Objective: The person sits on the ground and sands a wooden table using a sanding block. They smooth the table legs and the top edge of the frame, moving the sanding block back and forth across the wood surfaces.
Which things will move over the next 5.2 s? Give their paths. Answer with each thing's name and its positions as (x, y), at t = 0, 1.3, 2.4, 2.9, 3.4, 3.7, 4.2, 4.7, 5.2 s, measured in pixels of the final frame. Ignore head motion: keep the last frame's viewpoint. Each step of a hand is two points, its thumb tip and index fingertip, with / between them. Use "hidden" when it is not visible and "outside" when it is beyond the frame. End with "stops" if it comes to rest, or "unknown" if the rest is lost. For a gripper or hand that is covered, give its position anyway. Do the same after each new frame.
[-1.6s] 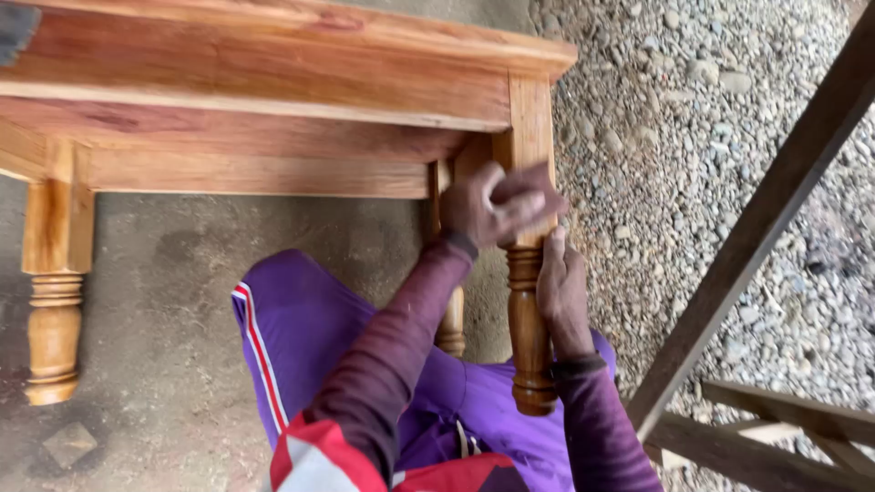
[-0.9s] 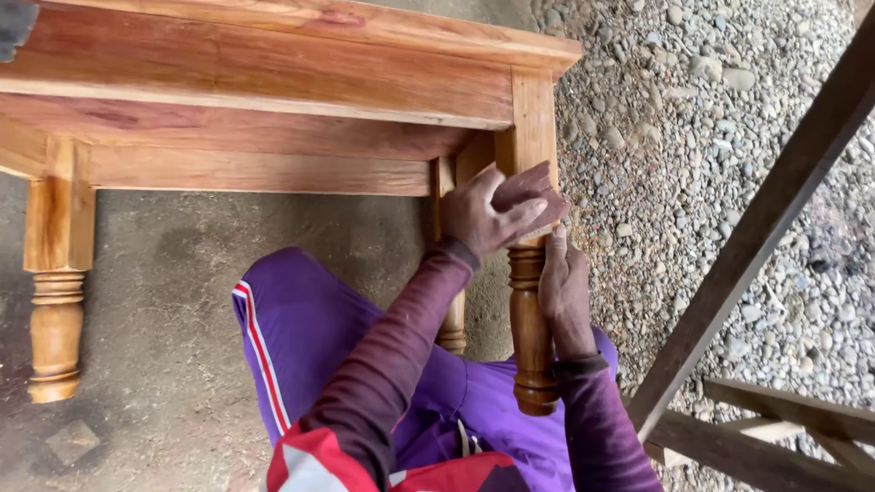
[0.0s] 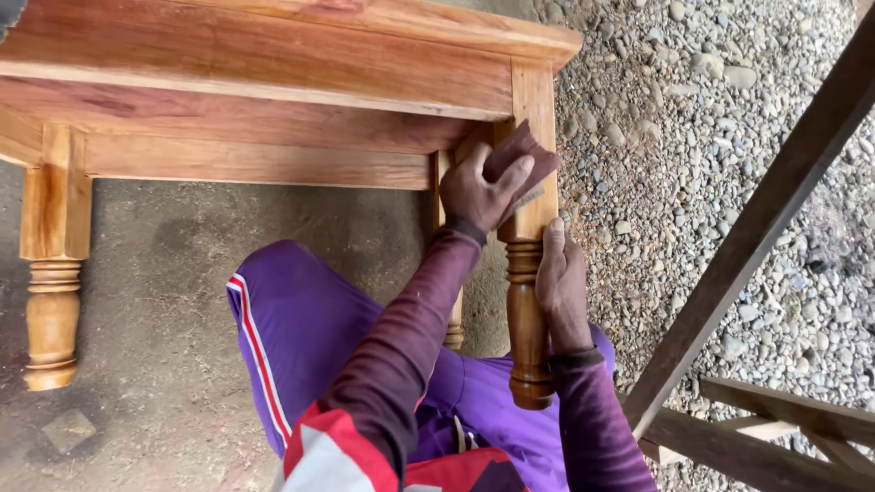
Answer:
reddish-brown sanding block: (524, 160) (520, 165) (521, 167) (532, 162) (546, 178) (544, 186) (546, 158) (543, 173) (539, 167)
left hand: (529, 160)/(497, 164) (519, 168)/(480, 157) (528, 168)/(493, 178) (540, 165)/(498, 170) (556, 185)/(519, 172) (559, 199)/(515, 178) (560, 168)/(526, 151) (560, 185)/(522, 157) (551, 174)/(509, 177)
right hand: (560, 221)/(532, 256) (557, 224)/(530, 257) (555, 221)/(532, 258) (557, 219)/(522, 245) (565, 215)/(519, 239) (571, 226)/(541, 248) (576, 227)/(549, 251) (576, 223)/(548, 250) (573, 227)/(552, 245)

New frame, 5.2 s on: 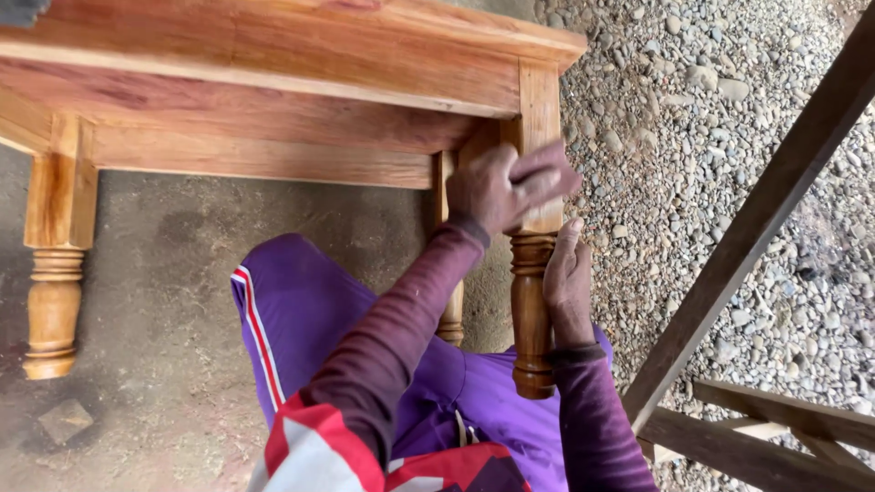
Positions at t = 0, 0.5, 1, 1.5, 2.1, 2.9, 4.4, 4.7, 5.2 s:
reddish-brown sanding block: (544, 169) (545, 167) (536, 172) (533, 144) (435, 219) (413, 241) (541, 196) (541, 197) (540, 181)
left hand: (556, 176)/(514, 178) (550, 170)/(514, 175) (537, 172)/(512, 181) (539, 149)/(509, 159) (434, 208)/(421, 216) (404, 227)/(399, 246) (552, 199)/(510, 192) (552, 206)/(506, 193) (551, 194)/(507, 191)
right hand: (576, 228)/(555, 246) (571, 219)/(537, 247) (567, 220)/(536, 250) (566, 217)/(539, 253) (513, 205)/(547, 191) (513, 230)/(562, 198) (507, 270)/(563, 207) stops

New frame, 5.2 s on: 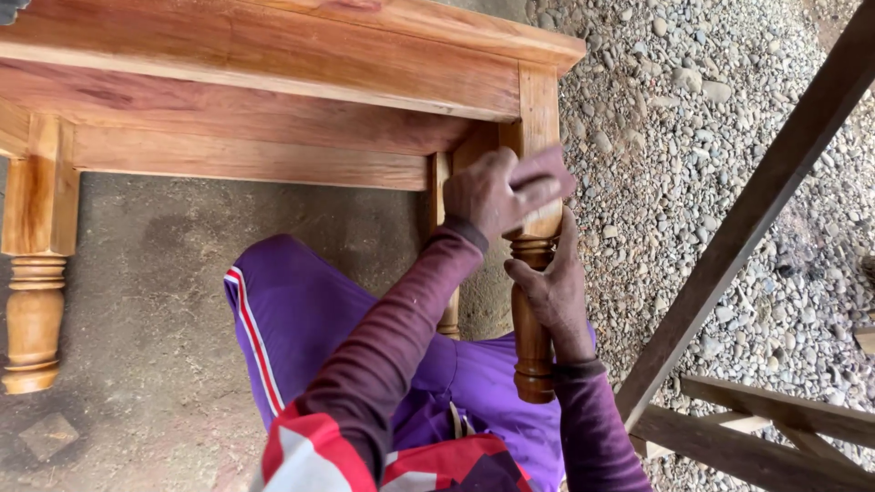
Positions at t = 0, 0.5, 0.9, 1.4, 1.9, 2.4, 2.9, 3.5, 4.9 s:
reddish-brown sanding block: (543, 174) (546, 194) (546, 196) (531, 162) (542, 182) (523, 146) (537, 178) (533, 160) (528, 157)
left hand: (554, 186)/(511, 183) (555, 197)/(510, 192) (556, 197)/(509, 197) (549, 179)/(505, 181) (550, 185)/(507, 185) (542, 160)/(511, 164) (546, 180)/(507, 181) (543, 175)/(504, 177) (539, 159)/(499, 152)

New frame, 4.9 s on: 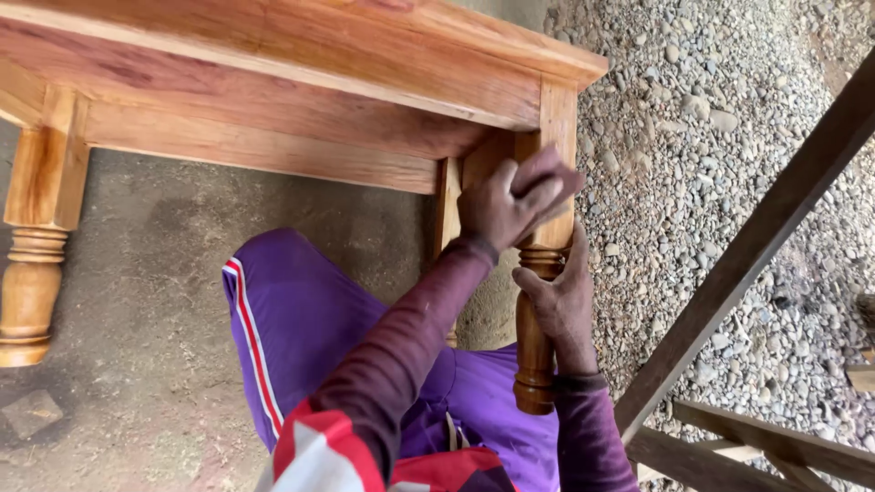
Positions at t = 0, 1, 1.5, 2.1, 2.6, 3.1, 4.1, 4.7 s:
reddish-brown sanding block: (545, 178) (433, 263) (434, 262) (425, 267) (374, 283) (461, 244) (412, 284) (384, 279)
left hand: (557, 180)/(517, 172) (426, 244)/(422, 272) (426, 245)/(423, 273) (421, 250)/(418, 269) (375, 264)/(373, 263) (469, 223)/(439, 248) (414, 260)/(404, 286) (384, 264)/(355, 283)
right hand: (520, 274)/(577, 220) (536, 175)/(560, 175) (538, 229)/(564, 234) (582, 203)/(553, 217) (566, 221)/(546, 210) (548, 192)/(520, 198) (520, 198)/(559, 193) (581, 102)/(590, 112)

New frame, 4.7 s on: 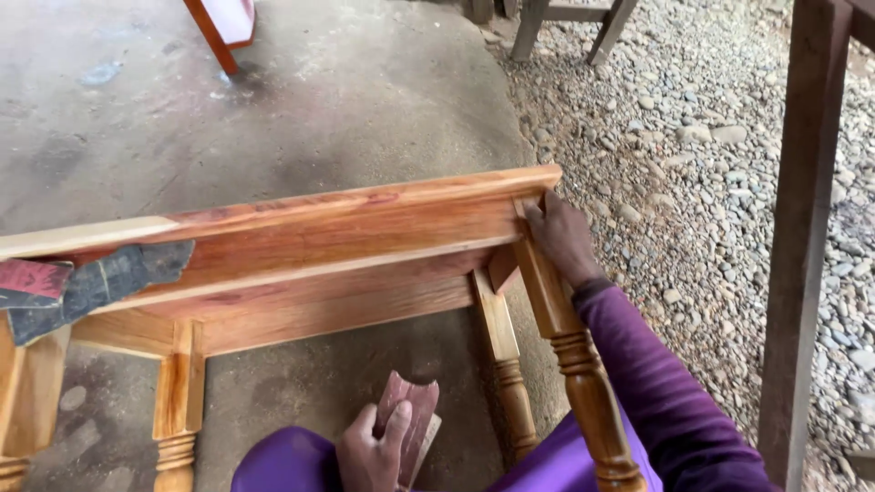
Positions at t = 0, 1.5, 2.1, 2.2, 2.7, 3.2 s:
reddish-brown sanding block: (410, 418) (393, 436) (365, 426) (359, 422) (363, 401) (367, 375)
left hand: (405, 406)/(388, 429) (389, 439)/(375, 447) (358, 423)/(350, 428) (354, 417)/(348, 422) (357, 387)/(353, 402) (346, 372)/(360, 374)
right hand: (528, 204)/(541, 205) (306, 204)/(310, 196) (304, 219)/(320, 203) (307, 221)/(323, 204) (323, 228)/(334, 211) (316, 276)/(325, 235)

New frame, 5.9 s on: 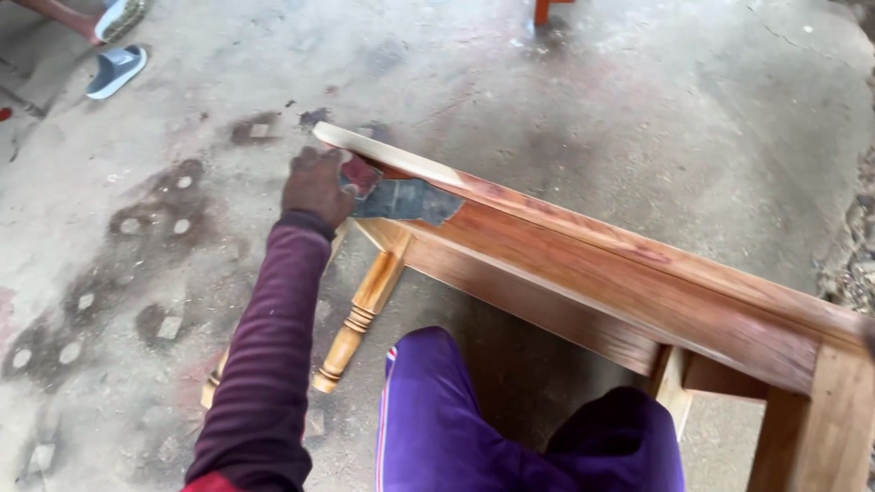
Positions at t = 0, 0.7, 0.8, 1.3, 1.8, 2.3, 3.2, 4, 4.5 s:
small red and gray sandpaper piece: (360, 174) (378, 182) (381, 184) (393, 175) (489, 187) (691, 327) (821, 326) hidden hidden
left hand: (353, 192)/(339, 157) (381, 199)/(376, 172) (382, 195)/(378, 173) (383, 177)/(380, 171) (475, 191)/(471, 183) (670, 323)/(661, 318) (757, 293)/(786, 292) (644, 272)/(653, 254) (606, 271)/(603, 267)

